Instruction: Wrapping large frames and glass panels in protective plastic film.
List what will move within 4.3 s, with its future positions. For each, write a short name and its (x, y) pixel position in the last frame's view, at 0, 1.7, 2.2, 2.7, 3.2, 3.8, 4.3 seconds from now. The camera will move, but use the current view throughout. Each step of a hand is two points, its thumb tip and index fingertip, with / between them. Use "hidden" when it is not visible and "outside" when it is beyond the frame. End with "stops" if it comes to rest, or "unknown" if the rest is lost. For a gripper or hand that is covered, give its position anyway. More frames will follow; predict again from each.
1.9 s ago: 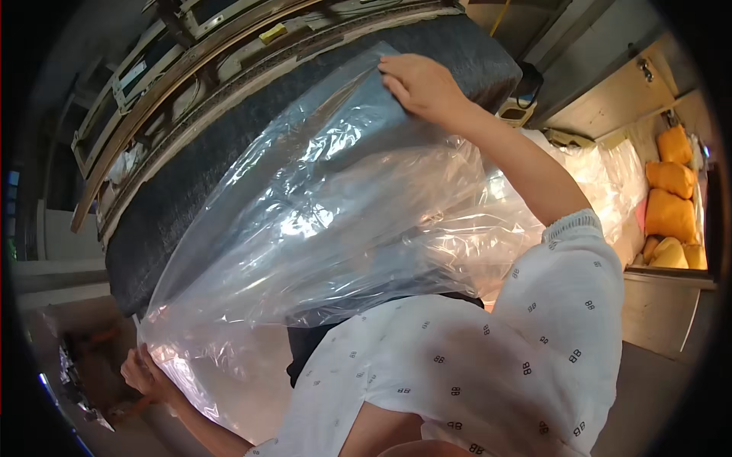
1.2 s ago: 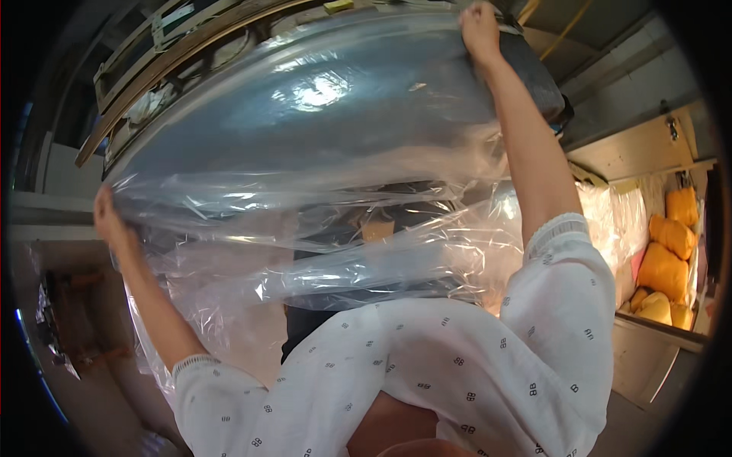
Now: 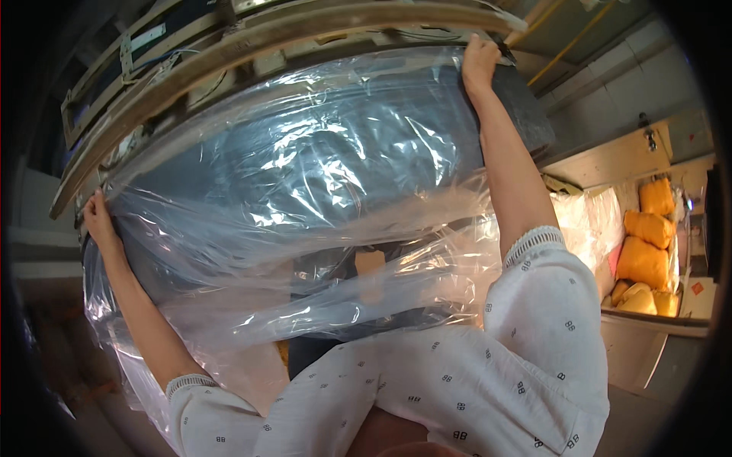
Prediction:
large clear plastic sheet: (315, 206) (228, 273) (199, 345) (375, 272) (429, 339) (374, 417) (264, 373)
left hand: (99, 191)/(99, 196) (158, 378)/(158, 370) outside/(202, 442) (483, 339)/(502, 315) (428, 311)/(434, 308) (322, 385)/(323, 405) unknown
right hand: (472, 36)/(477, 44) (295, 296)/(277, 282) (373, 122)/(354, 101) (486, 237)/(482, 188) (459, 305)/(454, 296) (429, 398)/(437, 385) (449, 220)/(460, 199)

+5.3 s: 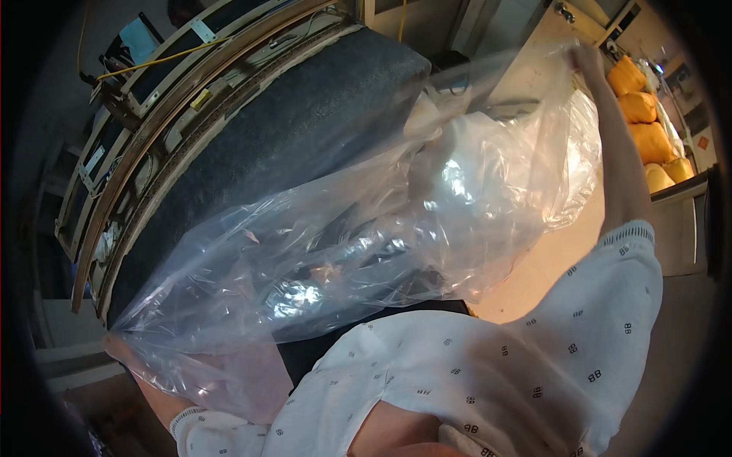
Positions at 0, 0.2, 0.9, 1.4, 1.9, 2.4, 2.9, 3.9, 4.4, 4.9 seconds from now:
large clear plastic sheet: (360, 234) (341, 201) (273, 255) (251, 256) (235, 266) (217, 309) (256, 281) (245, 257) (275, 231) (342, 220)
left hand: (105, 335)/(103, 336) (116, 347)/(115, 351) (116, 330)/(116, 328) (104, 316)/(107, 318) (102, 332)/(105, 335) (107, 326)/(107, 326) (104, 319)/(105, 321) (104, 315)/(105, 317) (105, 315)/(105, 316) (99, 318)/(99, 319)
right hand: (571, 46)/(568, 52) outside (396, 33)/(404, 35) (237, 329)/(229, 324) (235, 369)/(247, 377) (223, 177)/(207, 178) (299, 370)/(290, 373) (412, 116)/(376, 130) (435, 176)/(424, 181) (557, 57)/(568, 36)

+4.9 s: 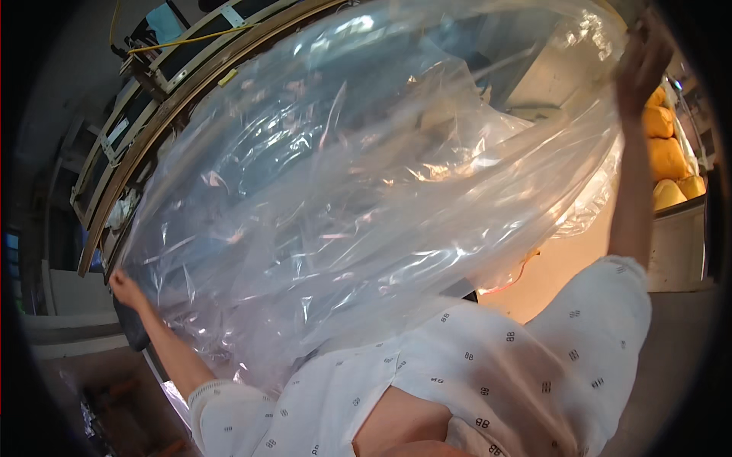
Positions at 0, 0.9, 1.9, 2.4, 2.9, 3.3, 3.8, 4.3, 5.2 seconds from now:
large clear plastic sheet: (360, 194) (331, 210) (313, 211) (266, 238) (262, 230) (260, 226) (250, 232) (230, 253) (239, 273)
left hand: (116, 274)/(116, 275) (124, 315)/(123, 319) (143, 391)/(141, 385) (107, 302)/(106, 299) (120, 255)/(120, 255) (121, 254)/(119, 262) (113, 285)/(116, 281) (101, 290)/(108, 285) (114, 310)/(116, 305)
right hand: (581, 54)/(591, 34) (417, 50)/(417, 50) (364, 51)/(364, 46) (395, 3)/outside (395, 9)/(399, 8) (394, 5)/(408, 5) outside/(408, 1) (411, 19)/(422, 24) (445, 37)/(449, 32)

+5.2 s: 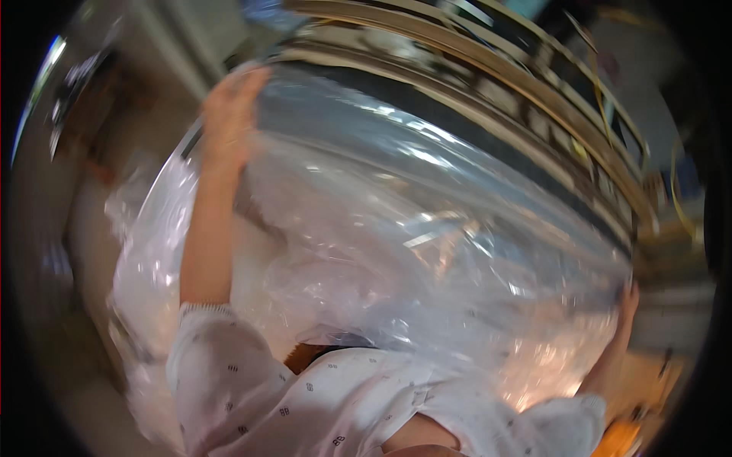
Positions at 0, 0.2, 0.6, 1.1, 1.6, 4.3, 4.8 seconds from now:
large clear plastic sheet: (400, 234) (459, 256) (507, 304) (521, 326) (495, 340) hidden hidden
large clear plastic sheet: hidden hidden hidden hidden hidden (473, 249) (590, 370)
left hand: (257, 75)/(259, 73) (161, 74)/(164, 71) (435, 105)/(430, 80) (512, 228)/(509, 226) (183, 125)/(171, 119) (282, 58)/(277, 54) (332, 72)/(325, 69)
right hand: (624, 282)/(626, 279) (606, 249)/(604, 241) (596, 274)/(594, 282) (593, 299)/(597, 294) (534, 364)/(534, 364) (476, 324)/(494, 303) unknown

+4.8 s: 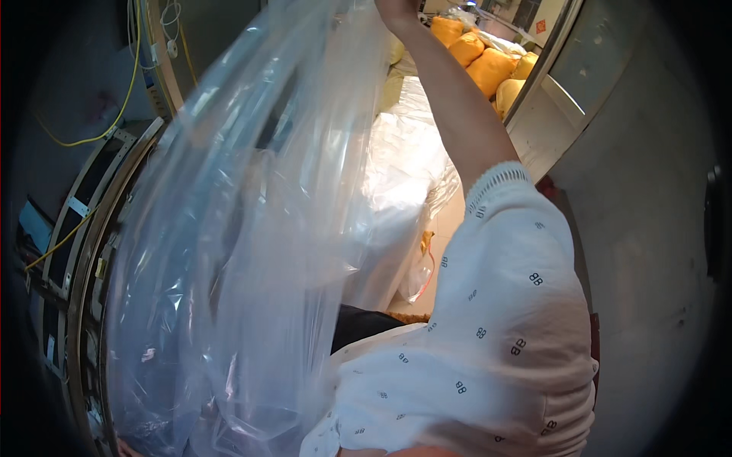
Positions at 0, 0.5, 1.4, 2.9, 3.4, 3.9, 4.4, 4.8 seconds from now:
large clear plastic sheet: (252, 251) (238, 302) (217, 340) (193, 357) (188, 347) (190, 352) (201, 344) (235, 329)
right hand: outside (263, 188)/(249, 160) (187, 182)/(190, 178) (167, 160)/(172, 156) (169, 143)/(179, 140) (175, 179)/(185, 180) (171, 233)/(180, 230) (294, 204)/(296, 204)

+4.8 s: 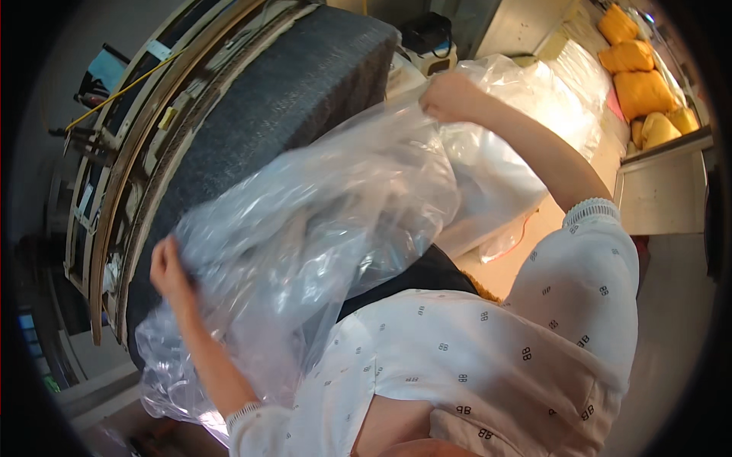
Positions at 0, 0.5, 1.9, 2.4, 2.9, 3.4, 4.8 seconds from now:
large clear plastic sheet: (309, 228) (354, 217) hidden hidden hidden hidden hidden
large clear plastic sheet: hidden hidden (268, 282) (261, 254) (302, 227) (260, 258) (273, 258)
left hand: (172, 243)/(176, 241) (139, 371)/(139, 372) (126, 329)/(131, 333) (138, 315)/(142, 313) (151, 339)/(154, 337) (149, 406)/(150, 402) (192, 430)/(191, 427)
right hand: (434, 112)/(436, 113) (505, 85)/(507, 84) (399, 282)/(401, 280) (388, 1)/(380, 1) (389, 93)/(393, 87) (278, 140)/(267, 115) (278, 77)/(284, 69)

